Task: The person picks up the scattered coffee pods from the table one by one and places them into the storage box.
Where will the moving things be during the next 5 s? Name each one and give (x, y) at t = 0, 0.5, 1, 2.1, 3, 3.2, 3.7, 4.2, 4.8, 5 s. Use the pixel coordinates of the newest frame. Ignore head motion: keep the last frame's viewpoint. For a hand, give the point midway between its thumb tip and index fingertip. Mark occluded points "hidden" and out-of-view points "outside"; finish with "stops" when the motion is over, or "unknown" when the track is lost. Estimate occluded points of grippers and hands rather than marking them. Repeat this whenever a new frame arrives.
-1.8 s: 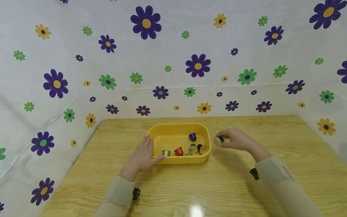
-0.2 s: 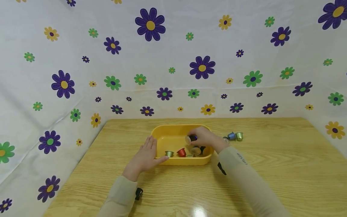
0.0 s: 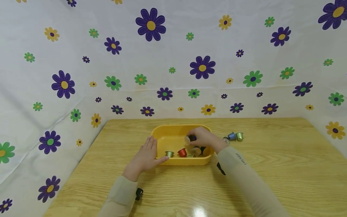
right hand: (181, 138) (181, 138) (184, 138) (201, 134) (224, 132) (227, 132) (230, 131) (232, 131) (231, 133) (230, 134)

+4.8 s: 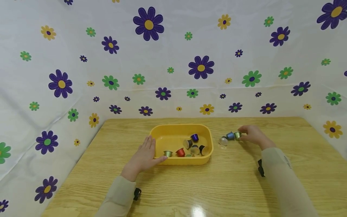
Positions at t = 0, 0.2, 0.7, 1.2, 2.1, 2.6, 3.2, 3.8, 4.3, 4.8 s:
light green coffee pod: (237, 136) (238, 135) (237, 135) (238, 136) (234, 135) (227, 136) (220, 136) (211, 135) (203, 134) (196, 136)
right hand: (229, 133) (229, 134) (227, 135) (228, 135) (225, 135) (219, 136) (212, 137) (203, 135) (196, 135) (189, 136)

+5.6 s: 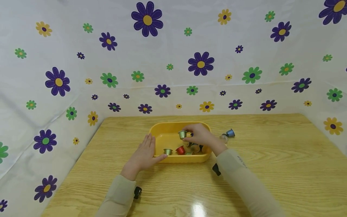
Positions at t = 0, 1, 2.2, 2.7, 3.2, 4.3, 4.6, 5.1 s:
light green coffee pod: (182, 134) (178, 143) stops
right hand: (176, 135) (170, 136) (179, 135) (189, 134) (198, 132) (214, 133) stops

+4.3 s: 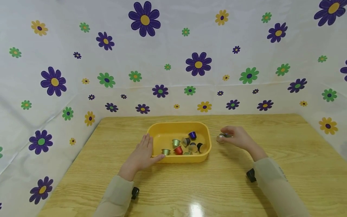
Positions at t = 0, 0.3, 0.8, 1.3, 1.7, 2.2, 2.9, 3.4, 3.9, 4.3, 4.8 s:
dark coffee pod with foil lid: (221, 138) (221, 138) (221, 138) (220, 138) (220, 138) (220, 138) (219, 138) (220, 137) (219, 133) (217, 131) (205, 132)
right hand: (212, 133) (212, 133) (211, 132) (210, 133) (210, 133) (210, 135) (210, 135) (211, 134) (210, 131) (206, 130) (195, 130)

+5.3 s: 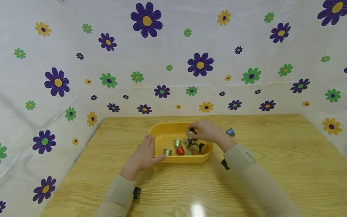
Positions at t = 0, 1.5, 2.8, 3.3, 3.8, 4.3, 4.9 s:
dark coffee pod with foil lid: (191, 133) (157, 145) stops
right hand: (182, 131) (162, 136) (185, 129) (199, 127) (214, 128) (219, 128) (221, 129)

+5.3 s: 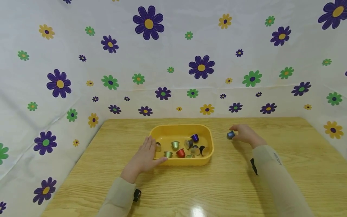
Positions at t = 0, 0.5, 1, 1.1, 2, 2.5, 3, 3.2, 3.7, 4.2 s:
light blue coffee pod: (231, 135) (231, 137) (231, 138) (231, 137) (220, 132) (203, 131) (188, 131) (184, 132) (179, 138) (179, 138)
right hand: (222, 132) (222, 134) (222, 135) (222, 134) (211, 130) (195, 130) (182, 131) (178, 132) (175, 130) unknown

